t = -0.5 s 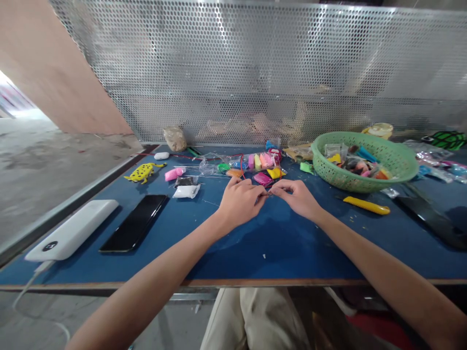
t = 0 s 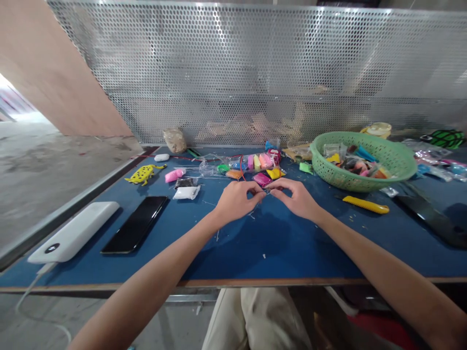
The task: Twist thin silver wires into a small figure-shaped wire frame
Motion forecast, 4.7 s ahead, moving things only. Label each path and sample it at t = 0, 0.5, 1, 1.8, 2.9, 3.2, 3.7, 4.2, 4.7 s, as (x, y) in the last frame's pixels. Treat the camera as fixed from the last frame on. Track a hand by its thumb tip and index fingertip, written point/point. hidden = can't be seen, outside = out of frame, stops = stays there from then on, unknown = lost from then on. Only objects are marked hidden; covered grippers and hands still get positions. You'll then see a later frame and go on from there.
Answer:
thin silver wire frame: (259, 201) (258, 207) (261, 204) (266, 200) (267, 195) stops
left hand: (263, 195)/(261, 199) (264, 195)/(263, 202) (265, 195)/(266, 200) (267, 198)/(267, 200) (268, 194)/(265, 194) (269, 195)/(266, 197) (268, 192)/(266, 192) stops

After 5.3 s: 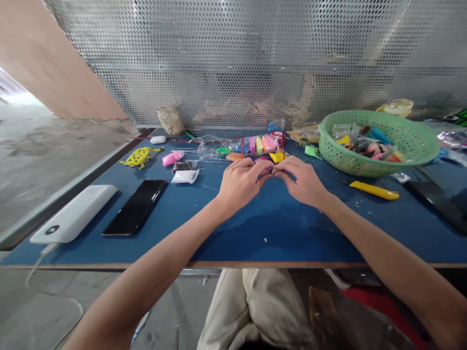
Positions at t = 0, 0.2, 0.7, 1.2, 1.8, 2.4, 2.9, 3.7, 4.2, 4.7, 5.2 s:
thin silver wire frame: (270, 174) (269, 176) (270, 174) (271, 174) (270, 173) (260, 190) (259, 197) (267, 199) (263, 196) (266, 183) (271, 176)
left hand: (271, 174)/(270, 166) (269, 175)/(271, 163) (272, 176)/(272, 161) (273, 177)/(274, 163) (273, 174)/(275, 159) (267, 178)/(275, 173) (268, 185)/(273, 187) (271, 178)/(269, 183) (267, 174)/(268, 179) (268, 172)/(270, 167) (268, 172)/(276, 162)
right hand: (277, 173)/(272, 174) (276, 174)/(273, 174) (280, 174)/(271, 171) (281, 174)/(273, 171) (280, 174)/(274, 172) (279, 182)/(276, 184) (277, 186)/(278, 192) (275, 176)/(273, 182) (277, 173)/(273, 179) (278, 169)/(274, 173) (282, 167)/(277, 170)

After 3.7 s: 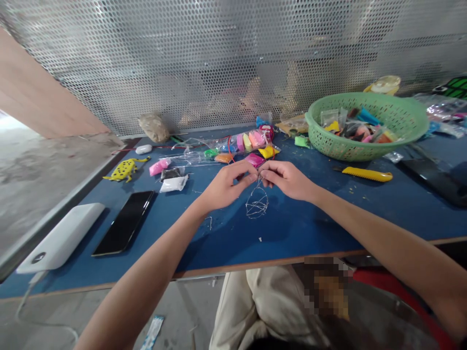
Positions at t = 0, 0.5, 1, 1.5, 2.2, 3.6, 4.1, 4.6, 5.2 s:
thin silver wire frame: (256, 199) (251, 196) (254, 182) (257, 174) (256, 171) (255, 177) (253, 183) (251, 183) (255, 174)
left hand: (257, 177)/(257, 182) (253, 173)/(255, 178) (255, 171)/(256, 165) (254, 171)/(261, 159) (255, 166)/(255, 163) (256, 169)/(259, 164) (258, 170)/(259, 169) (257, 169)/(256, 156) (255, 166)/(255, 160)
right hand: (262, 174)/(260, 181) (262, 171)/(260, 178) (263, 167)/(261, 171) (267, 165)/(263, 168) (266, 164)/(262, 166) (265, 163)/(262, 168) (264, 163)/(262, 168) (264, 164)/(263, 170) (266, 161)/(266, 169)

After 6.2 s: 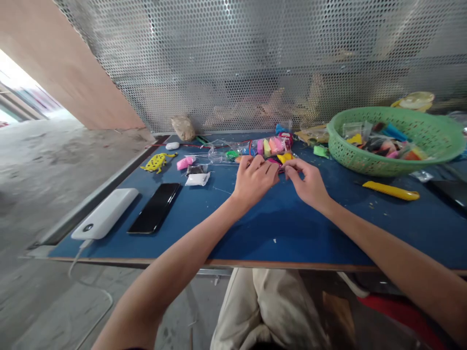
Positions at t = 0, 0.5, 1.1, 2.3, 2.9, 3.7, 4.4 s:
thin silver wire frame: (282, 171) (279, 170) (278, 170) (267, 189) (273, 182) (276, 176) (273, 185)

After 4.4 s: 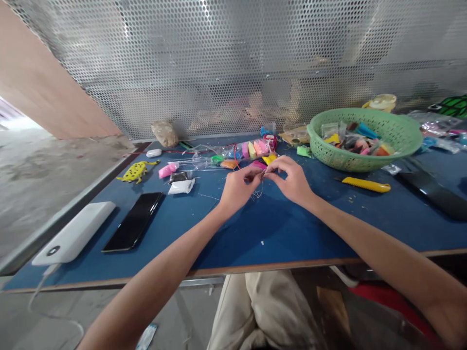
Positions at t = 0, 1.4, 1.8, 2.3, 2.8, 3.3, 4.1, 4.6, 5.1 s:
left hand: (259, 177)/(264, 176) (265, 180)/(267, 178) (264, 184)/(267, 183) (262, 185)/(266, 187) (261, 183)/(265, 183) (261, 181)/(263, 183) (261, 180)/(263, 187) (257, 185)/(260, 189) (259, 187)/(260, 188)
right hand: (266, 173)/(267, 175) (267, 175)/(268, 175) (269, 180)/(266, 179) (271, 178)/(270, 178) (270, 183)/(267, 183) (267, 185)/(268, 184) (270, 181)/(262, 180) (269, 181)/(261, 183) (268, 186)/(265, 190)

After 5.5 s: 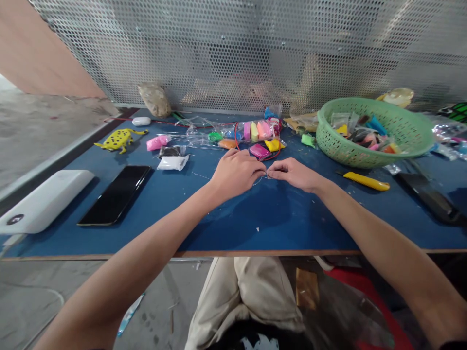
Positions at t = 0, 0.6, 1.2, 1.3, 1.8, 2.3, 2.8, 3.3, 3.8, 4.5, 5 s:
thin silver wire frame: (261, 178) (256, 171) (257, 168) (257, 168) (261, 162) (260, 163) (267, 162) (261, 165) (250, 181) (258, 173) (259, 170)
left hand: (262, 172)/(262, 174) (258, 164)/(258, 166) (261, 164)/(264, 164) (262, 163)/(264, 163) (265, 159)/(266, 157) (265, 158)/(266, 155) (264, 165)/(271, 158) (268, 157)/(268, 158) (265, 160)/(268, 170) (260, 166)/(269, 159) (265, 162)/(264, 162)
right hand: (267, 176)/(266, 180) (268, 164)/(267, 171) (268, 167)/(265, 172) (269, 166)/(265, 169) (273, 164)/(267, 163) (273, 159)/(270, 162) (274, 160)/(272, 165) (275, 162)/(271, 163) (274, 163)/(270, 168) (273, 162)/(272, 165) (274, 159)/(274, 163)

